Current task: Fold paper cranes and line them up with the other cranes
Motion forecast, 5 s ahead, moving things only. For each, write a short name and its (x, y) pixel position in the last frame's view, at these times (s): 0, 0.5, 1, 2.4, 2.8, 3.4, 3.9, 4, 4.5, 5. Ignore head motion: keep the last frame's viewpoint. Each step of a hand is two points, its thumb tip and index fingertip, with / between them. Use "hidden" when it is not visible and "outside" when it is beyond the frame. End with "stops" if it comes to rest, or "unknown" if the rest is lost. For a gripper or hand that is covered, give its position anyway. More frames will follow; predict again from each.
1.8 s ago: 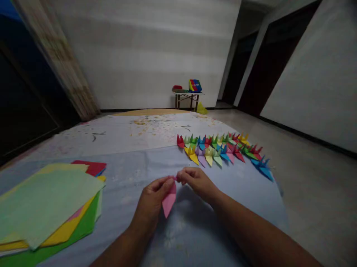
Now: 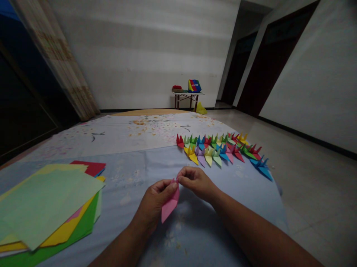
left hand: (178, 185)/(178, 187) (173, 180)/(173, 179) (175, 182)/(175, 180) (177, 183)/(177, 181) (177, 183)/(178, 186) (179, 183)/(178, 188) (178, 182)/(178, 184) (178, 182)/(179, 186) (178, 180)/(179, 189) (181, 183)/(181, 194)

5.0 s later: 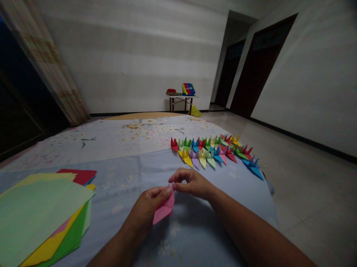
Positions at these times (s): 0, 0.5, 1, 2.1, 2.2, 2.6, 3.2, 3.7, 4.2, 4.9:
left hand: (174, 188)/(175, 199) (173, 188)/(176, 197) (170, 186)/(171, 188) (168, 186)/(168, 184) (168, 186)/(168, 184) (168, 185)/(168, 185) (167, 184)/(167, 183) (168, 184)/(169, 184) (167, 184)/(169, 187) (168, 185)/(169, 184)

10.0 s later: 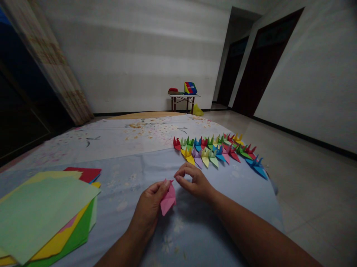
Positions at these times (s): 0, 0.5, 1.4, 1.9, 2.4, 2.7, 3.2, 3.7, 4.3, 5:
pink paper crane: (168, 198) (169, 197) (166, 199) (167, 198) (168, 199) (167, 200) (168, 200) (170, 193) (173, 193) (171, 184)

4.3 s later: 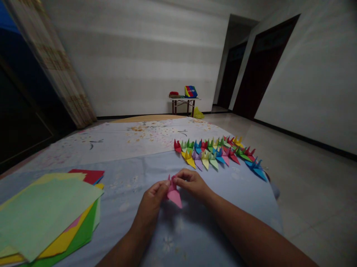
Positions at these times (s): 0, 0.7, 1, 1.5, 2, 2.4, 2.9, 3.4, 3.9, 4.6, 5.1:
pink paper crane: (173, 194) (172, 186) (172, 185) (171, 184) (168, 182) (167, 181) (166, 181) (169, 185) (176, 180) (181, 183) (179, 186)
left hand: (170, 182)/(175, 182) (171, 185)/(172, 181) (164, 179)/(170, 178) (170, 182)/(164, 176) (169, 183)/(162, 175) (170, 184)/(163, 175) (168, 182)/(161, 175) (171, 183)/(163, 177) (175, 186)/(176, 193) (183, 192)/(181, 204) (180, 191)/(183, 193)
right hand: (174, 180)/(175, 183) (175, 181)/(175, 184) (175, 180)/(175, 184) (174, 179)/(172, 179) (172, 184)/(170, 182) (172, 187)/(169, 183) (180, 173)/(177, 180) (177, 173)/(177, 180) (178, 173)/(181, 181) (180, 177)/(183, 181) (177, 176)/(182, 183)

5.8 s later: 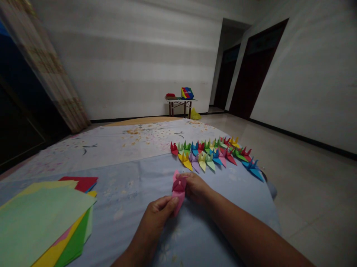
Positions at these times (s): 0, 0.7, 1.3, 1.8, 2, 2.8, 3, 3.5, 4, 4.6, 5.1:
pink paper crane: (179, 190) (179, 191) (179, 190) (176, 192) (174, 191) (172, 194) (171, 194) (173, 191) (175, 186) (174, 188) (176, 186)
left hand: (181, 198)/(184, 204) (180, 199)/(184, 202) (179, 198)/(183, 205) (176, 196)/(180, 198) (174, 193)/(177, 196) (170, 192)/(167, 188) (169, 190)/(168, 190) (171, 190)/(166, 186) (179, 198)/(179, 202) (174, 194)/(177, 195) (175, 196)/(178, 196)
right hand: (175, 179)/(179, 185) (177, 178)/(179, 183) (177, 179)/(180, 184) (174, 176)/(180, 187) (172, 179)/(180, 191) (169, 183)/(175, 192) (170, 184)/(173, 193) (171, 181)/(174, 190) (174, 178)/(177, 188) (172, 180)/(176, 190) (175, 178)/(178, 187)

